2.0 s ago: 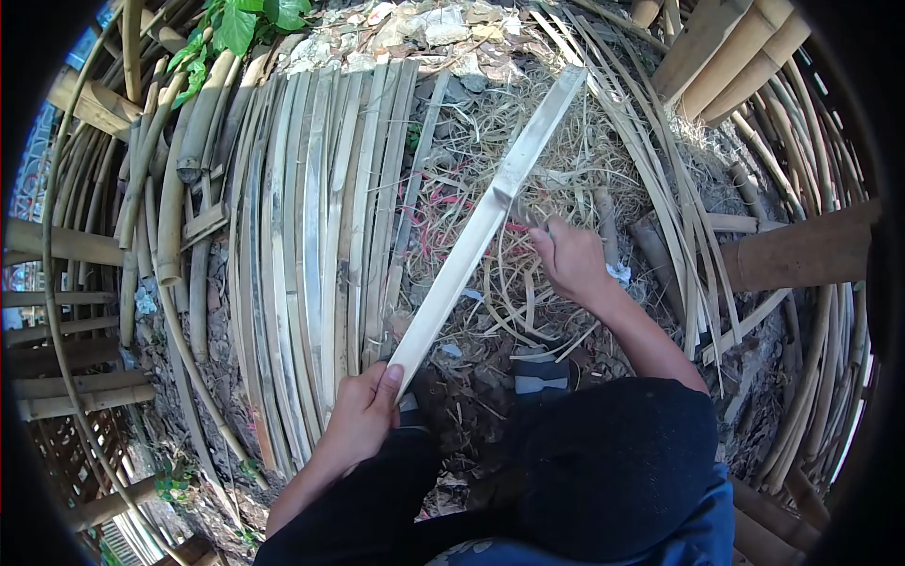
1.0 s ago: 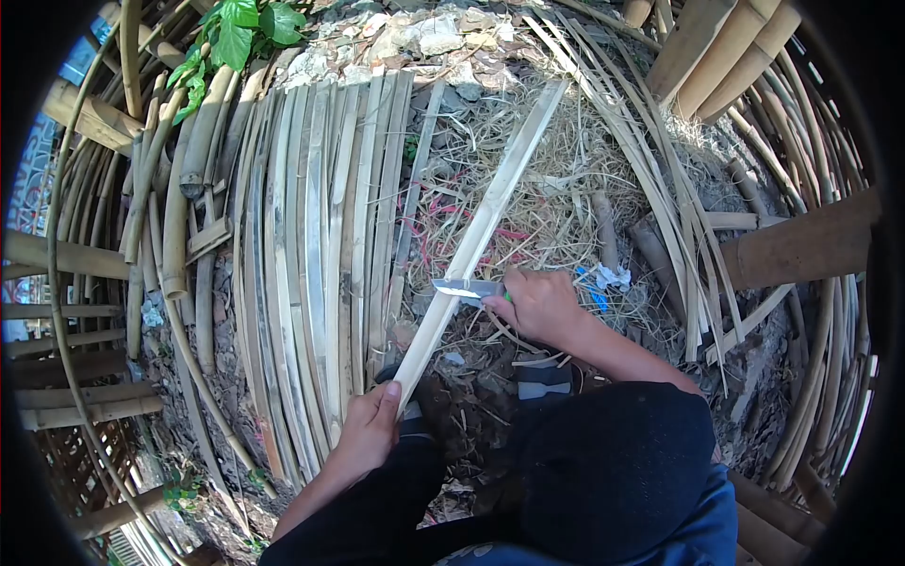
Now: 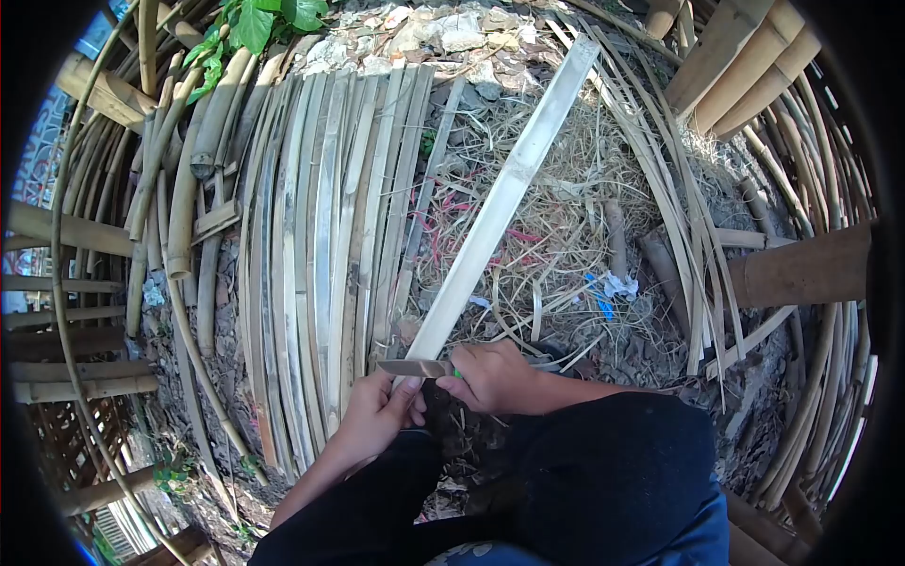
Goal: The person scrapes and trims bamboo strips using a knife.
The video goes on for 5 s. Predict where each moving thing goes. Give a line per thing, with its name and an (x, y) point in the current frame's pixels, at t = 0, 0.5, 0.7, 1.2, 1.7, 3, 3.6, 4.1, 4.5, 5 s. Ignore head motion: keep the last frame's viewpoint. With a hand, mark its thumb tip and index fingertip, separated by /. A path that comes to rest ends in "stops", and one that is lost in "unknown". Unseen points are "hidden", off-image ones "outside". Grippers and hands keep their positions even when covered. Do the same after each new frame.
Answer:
long pale bamboo strip: (489, 231) (481, 233) (478, 245) (450, 300) (478, 320) (473, 339) (466, 348) (474, 335) (476, 305) (459, 275)
green-handled knife: (428, 369) (467, 323) (535, 224) (492, 269) (577, 214) (572, 231) (573, 231) (567, 232) (574, 201) (480, 277)
left hand: (416, 375)/(422, 388) (414, 382)/(415, 390) (405, 388)/(406, 398) (393, 327)/(438, 356) (316, 289)/(384, 285) (337, 311)/(382, 316) (460, 439)/(457, 425) (363, 339)/(389, 345) (409, 374)/(414, 393) (402, 362)/(402, 378)
right hand: (438, 385)/(465, 370) (478, 332)/(510, 318) (542, 235)/(566, 239) (463, 295)/(455, 304) (540, 225)/(539, 236) (541, 240)/(542, 254) (537, 241)/(544, 248) (535, 243)/(537, 261) (551, 209)/(556, 238) (495, 298)/(490, 305)

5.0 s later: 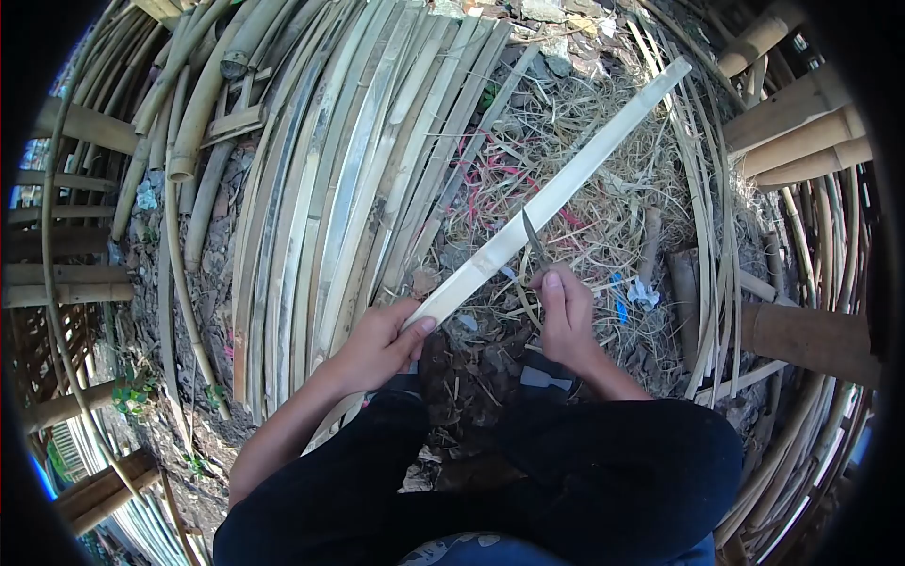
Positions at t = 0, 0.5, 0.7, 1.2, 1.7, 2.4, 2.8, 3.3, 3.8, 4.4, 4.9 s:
long pale bamboo strip: (513, 238) (569, 236) (573, 235) (556, 228) (543, 233) (540, 235) (540, 222) (539, 242) (551, 235) (575, 248) (556, 243)
green-handled knife: (537, 246) (498, 307) (502, 305) (637, 211) (483, 317) (588, 227) (502, 289) (614, 210) (478, 317) (473, 347) (503, 311)
left hand: (430, 318)/(423, 336) (444, 349)/(429, 358) (444, 350)/(431, 360) (413, 355)/(401, 372) (410, 356)/(398, 379) (388, 372)/(374, 390) (402, 364)/(390, 382) (380, 384)/(365, 401) (416, 383)/(407, 380) (426, 400)/(406, 392) (409, 401)/(392, 397)
right hand: (550, 272)/(538, 278) (506, 318)/(537, 309) (509, 317)/(546, 313) (636, 229)/(638, 257) (491, 335)/(519, 330) (594, 249)/(603, 263) (505, 306)/(536, 303) (624, 227)/(635, 246) (493, 337)/(509, 331) (487, 354)/(498, 387) (521, 319)/(523, 348)

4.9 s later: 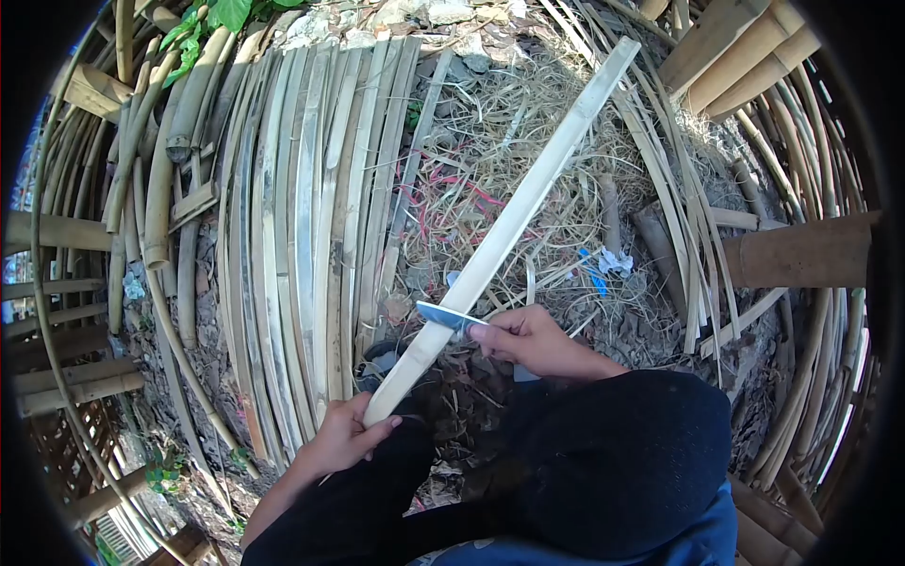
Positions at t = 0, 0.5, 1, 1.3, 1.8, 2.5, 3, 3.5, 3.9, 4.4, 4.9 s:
long pale bamboo strip: (501, 241) (490, 234) (499, 245) (495, 252) (499, 256) (463, 256) (466, 220) (477, 237) (486, 239) (466, 228) (483, 239)
green-handled knife: (458, 321) (426, 363) (444, 361) (451, 351) (466, 347) (647, 174) (422, 331) (460, 295) (558, 176) (452, 301) (437, 332)
left hand: (397, 424)/(383, 423) (396, 423)/(387, 421) (399, 429)/(388, 426) (399, 428)/(391, 420) (400, 429)/(393, 418) (371, 444)/(366, 436) (392, 416)/(382, 417) (395, 420)/(380, 419) (391, 429)/(378, 431) (381, 418)/(377, 434) (393, 422)/(382, 430)
right hand: (475, 325)/(488, 351) (437, 372)/(460, 393) (456, 364)/(474, 381) (464, 357)/(479, 369) (480, 351)/(488, 354) (647, 184)/(644, 209) (431, 347)/(459, 339) (461, 312)/(496, 307) (566, 191)/(575, 222) (455, 314)/(486, 315) (449, 340)/(477, 337)

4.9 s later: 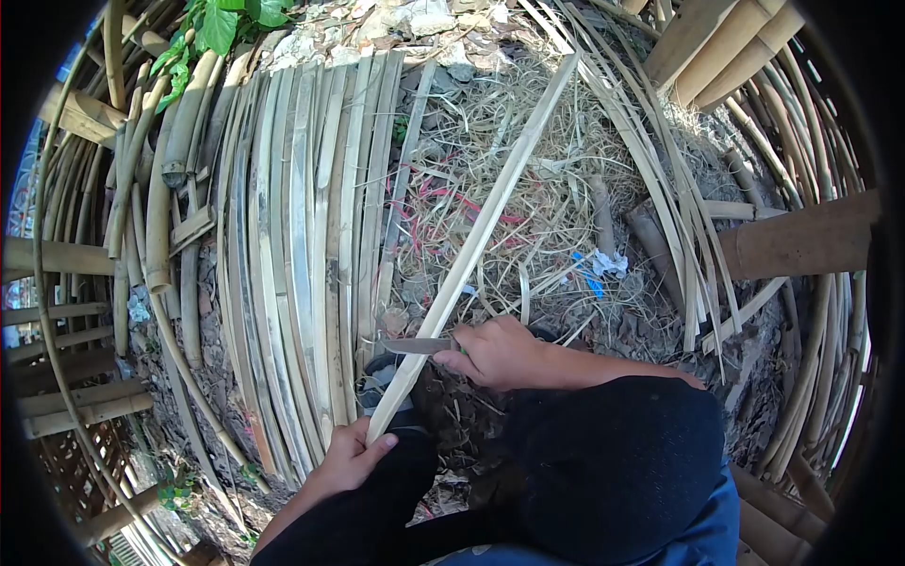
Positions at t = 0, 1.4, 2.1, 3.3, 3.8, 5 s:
green-handled knife: (430, 345) (466, 306) (530, 194) (522, 232) (523, 211) (459, 304)
left hand: (392, 434)/(383, 443) (395, 447)/(385, 446) (387, 442)/(379, 441) (383, 449)/(376, 449) (383, 448)/(376, 446) (385, 420)/(374, 422)
right hand: (441, 353)/(471, 348) (472, 319)/(501, 323) (540, 207)/(565, 229) (530, 241)/(558, 259) (536, 231)/(549, 254) (464, 318)/(494, 314)

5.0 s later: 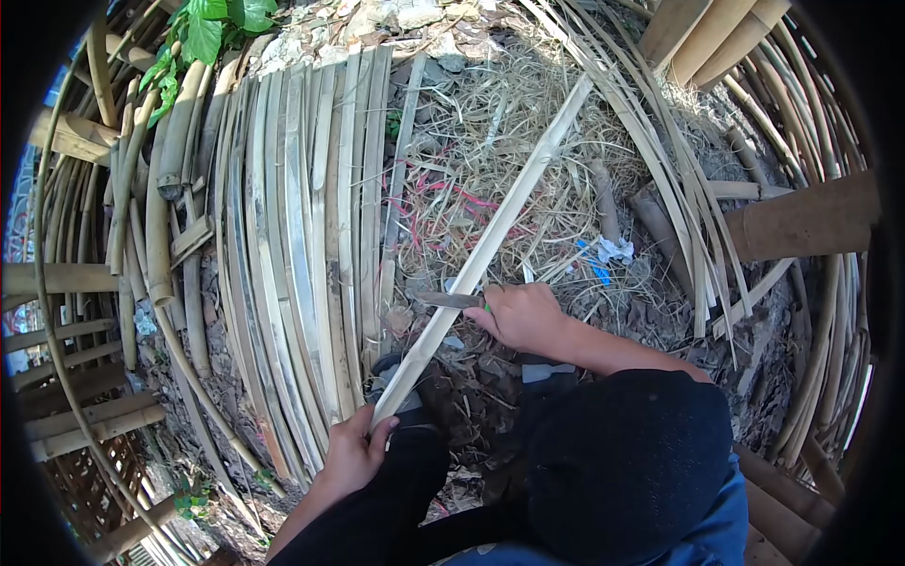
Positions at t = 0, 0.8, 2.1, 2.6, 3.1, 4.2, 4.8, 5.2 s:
long pale bamboo strip: (482, 255) (485, 247) (501, 249) (482, 246) (485, 254) (467, 254) (466, 223) (461, 251)
green-handled knife: (461, 300) (485, 248) (469, 260) (515, 212) (554, 172) (662, 113) (466, 233) (493, 230)
left hand: (392, 422)/(381, 424) (383, 429)/(375, 429) (370, 430)/(362, 423) (371, 437)/(361, 432) (372, 438)/(362, 432) (347, 456)/(339, 454) (369, 439)/(370, 448) (377, 463)/(369, 457)
right hand: (468, 314)/(498, 308) (500, 261)/(530, 272) (487, 274)/(511, 285) (523, 224)/(552, 237) (560, 184)/(585, 201) (659, 123)/(669, 149) (477, 256)/(482, 260) (504, 249)/(531, 233)

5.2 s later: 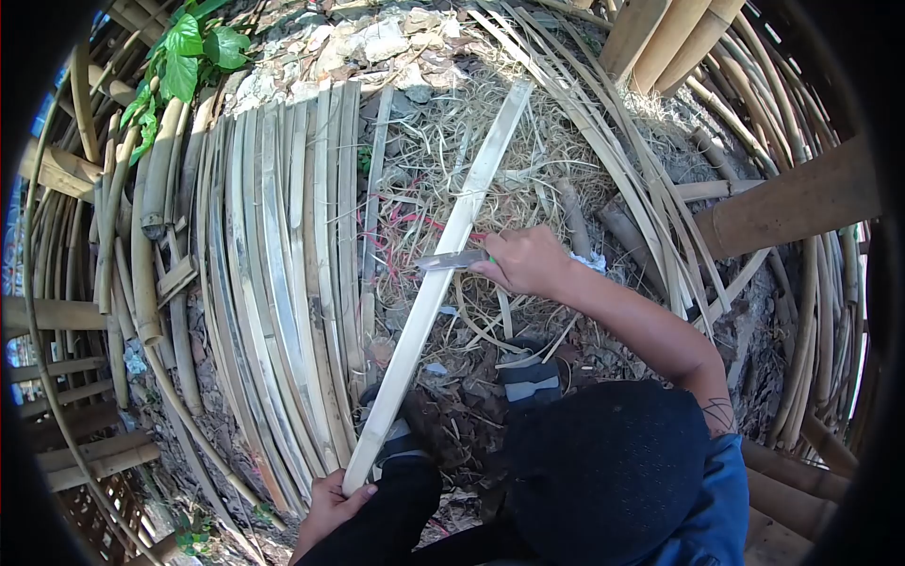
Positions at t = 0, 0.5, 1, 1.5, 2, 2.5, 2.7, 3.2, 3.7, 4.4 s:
long pale bamboo strip: (436, 280) (437, 281) (386, 261) (410, 283) (430, 284) (417, 290) (412, 299) (410, 298) (412, 298) (430, 301)
green-handled knife: (462, 259) (493, 216) (483, 229) (419, 295) (408, 346) (457, 275) (451, 284) (427, 326) (443, 295) (455, 297)
left hand: (372, 489)/(364, 484) (371, 492)/(365, 488) (356, 484)/(354, 489) (362, 408)/(351, 382) (397, 398)/(379, 403) (384, 411)/(368, 425) (380, 414)/(367, 431) (383, 416)/(377, 435) (382, 418)/(375, 436) (392, 426)/(379, 444)
right hand: (474, 276)/(500, 258) (511, 203)/(533, 203) (445, 271)/(450, 271) (386, 319)/(381, 322) (419, 354)/(451, 324) (456, 311)/(493, 289) (461, 296)/(494, 285) (433, 342)/(469, 324) (453, 295)/(472, 332) (465, 305)/(499, 278)

